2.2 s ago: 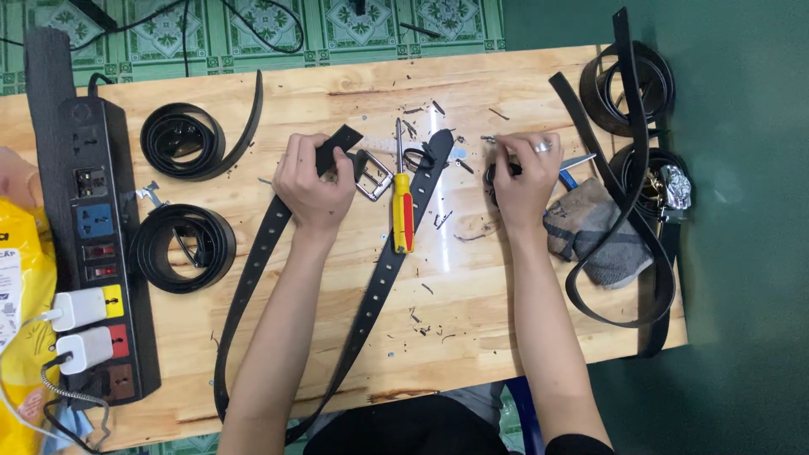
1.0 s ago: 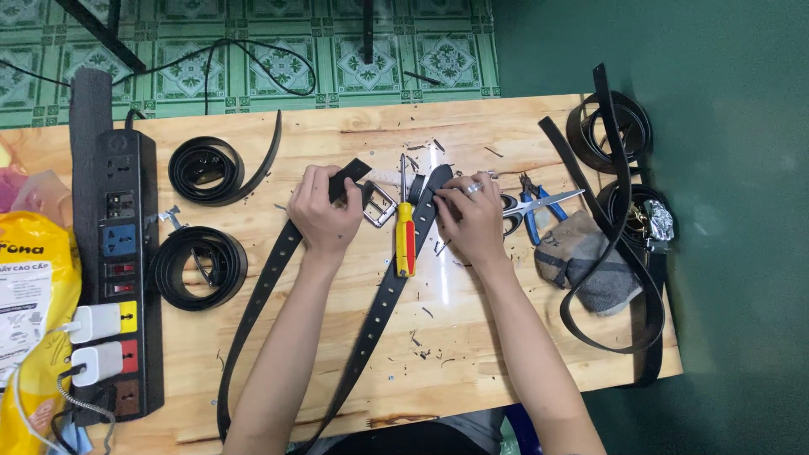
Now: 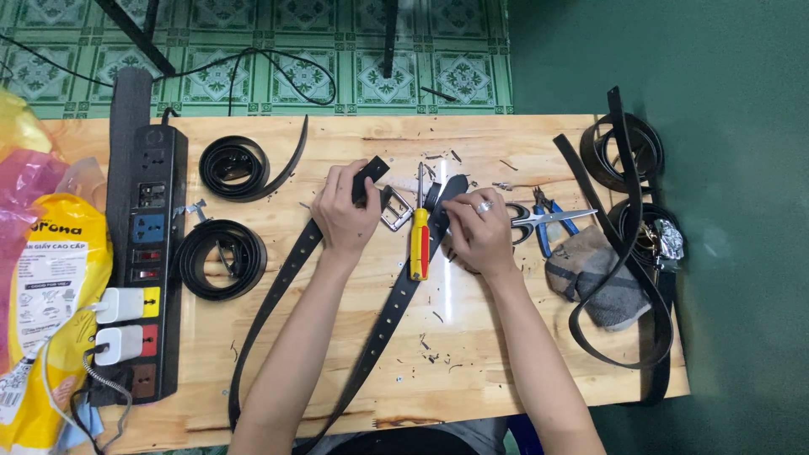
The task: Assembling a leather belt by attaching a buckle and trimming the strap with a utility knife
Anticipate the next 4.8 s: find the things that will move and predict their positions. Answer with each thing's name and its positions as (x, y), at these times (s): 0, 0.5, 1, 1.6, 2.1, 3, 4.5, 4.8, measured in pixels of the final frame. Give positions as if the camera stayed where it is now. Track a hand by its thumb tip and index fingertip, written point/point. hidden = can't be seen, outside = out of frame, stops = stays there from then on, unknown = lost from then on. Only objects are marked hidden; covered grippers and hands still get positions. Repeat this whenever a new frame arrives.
black leather belt strap with punched holes: (281, 281) (271, 300) (267, 302) (265, 305) (273, 301) (319, 328) (300, 306) (295, 310)
metal belt buckle with black tab: (396, 210) (396, 210) (396, 206) (397, 204) (426, 197) (457, 226) (460, 217) (456, 214)
left hand: (368, 178)/(369, 162) (342, 168)/(327, 150) (338, 169)/(332, 154) (335, 173)/(331, 159) (324, 179)/(327, 162) (359, 181)/(363, 178) (403, 230)/(404, 204) (407, 223)/(411, 210)
right hand: (450, 207)/(446, 204) (452, 203)/(446, 202) (391, 219)/(401, 186) (372, 223)/(391, 197) (414, 222)/(427, 186) (465, 252)/(462, 213) (471, 234)/(467, 194) (461, 228)/(458, 189)

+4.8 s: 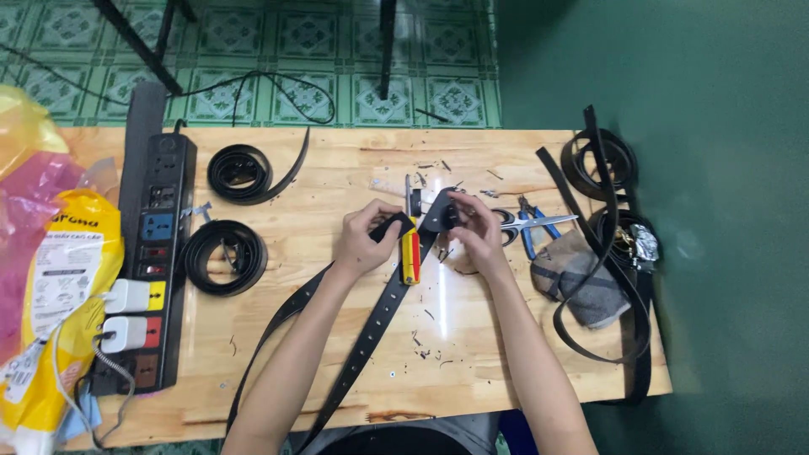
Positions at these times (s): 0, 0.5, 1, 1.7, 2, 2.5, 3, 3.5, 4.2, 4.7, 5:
black leather belt strap with punched holes: (295, 302) (291, 298) (285, 298) stops
metal belt buckle with black tab: (447, 219) (436, 224) (429, 232) (427, 233) (425, 236) (425, 233) (424, 236) (426, 237) (433, 235) stops
left hand: (401, 223)/(405, 211) (408, 238)/(412, 221) (406, 242)/(413, 223) (403, 246)/(413, 217) (404, 247)/(413, 217) (406, 256)/(413, 218) (409, 246)/(417, 222) (412, 245)/(413, 223) (411, 247)/(408, 227) (406, 245)/(408, 223) (408, 246)/(410, 229)
right hand: (451, 228)/(448, 192) (435, 240)/(434, 201) (426, 246)/(425, 207) (425, 247)/(422, 209) (423, 249)/(421, 212) (421, 248)/(423, 208) (421, 253)/(422, 213) (411, 257)/(415, 208) (419, 238)/(418, 215) (420, 233)/(425, 213) (418, 235)/(424, 213)

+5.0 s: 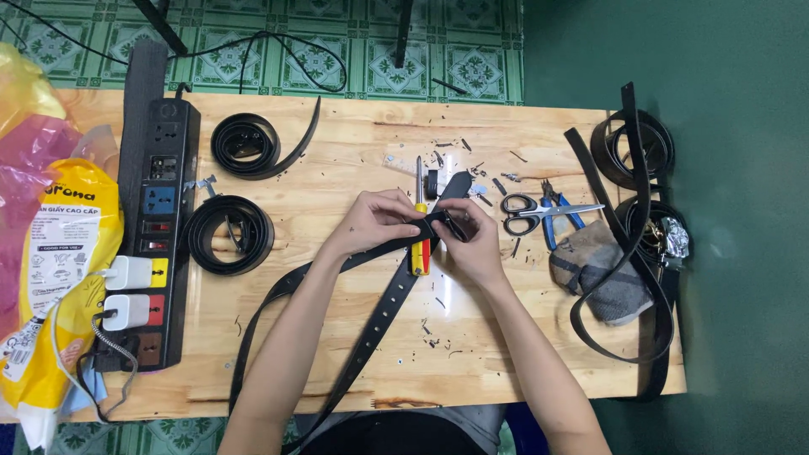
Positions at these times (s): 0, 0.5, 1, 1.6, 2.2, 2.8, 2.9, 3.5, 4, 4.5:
metal belt buckle with black tab: (450, 225) (448, 226) (447, 228) (443, 227) (436, 217) (434, 217) (433, 217) (431, 220) (438, 210) (433, 217)
left hand: (422, 234)/(425, 216) (422, 226)/(425, 214) (424, 231)/(426, 217) (421, 238)/(425, 219) (411, 230)/(420, 198) (407, 231)/(414, 206) stops
right hand: (433, 223)/(440, 199) (432, 224)/(431, 205) (435, 224)/(432, 208) (426, 235)/(430, 204) (419, 229)/(445, 199) (425, 235)/(426, 217) (418, 236)/(423, 217) (432, 232)/(419, 231) (454, 217)/(446, 218) (421, 232)/(427, 214)

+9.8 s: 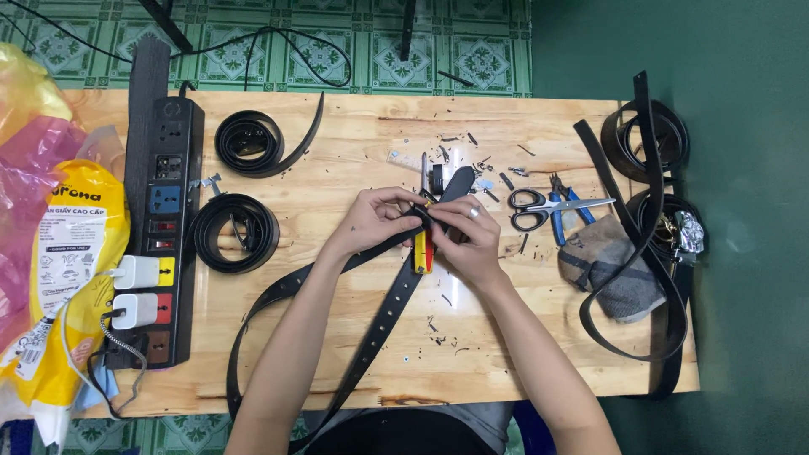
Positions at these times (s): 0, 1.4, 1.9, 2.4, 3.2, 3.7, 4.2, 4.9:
metal belt buckle with black tab: (429, 214) (427, 212) (425, 211) (425, 210) (428, 210) (410, 200) (395, 167) (396, 167)
left hand: (420, 224)/(426, 203) (408, 213)/(419, 193) (403, 219)/(419, 194) (402, 218)/(420, 193) (412, 226)/(420, 196) (396, 223)/(397, 193) (387, 193)/(371, 173) (388, 194)/(381, 184)
right hand: (430, 219)/(427, 213) (416, 233)/(418, 229) (420, 229)/(416, 227) (421, 227)/(418, 227) (424, 227)/(420, 228) (486, 211)/(474, 210) (491, 202)/(495, 201) (484, 198)/(485, 201)

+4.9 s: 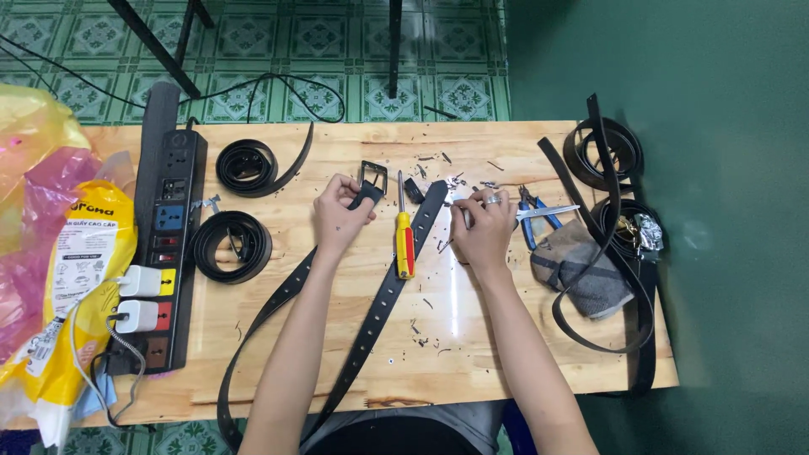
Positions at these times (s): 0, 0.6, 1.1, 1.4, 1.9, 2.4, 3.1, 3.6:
yellow and red screwdriver: (403, 236) (403, 236) (403, 236) (403, 236) (403, 236) (395, 246) (448, 274) (440, 270)
right hand: (455, 205)/(456, 208) (449, 204)/(450, 208) (462, 198)/(459, 197) (464, 187)/(456, 181) (393, 181)/(389, 178) (393, 202)/(386, 200) (507, 239)/(503, 229) (506, 243)/(498, 242)

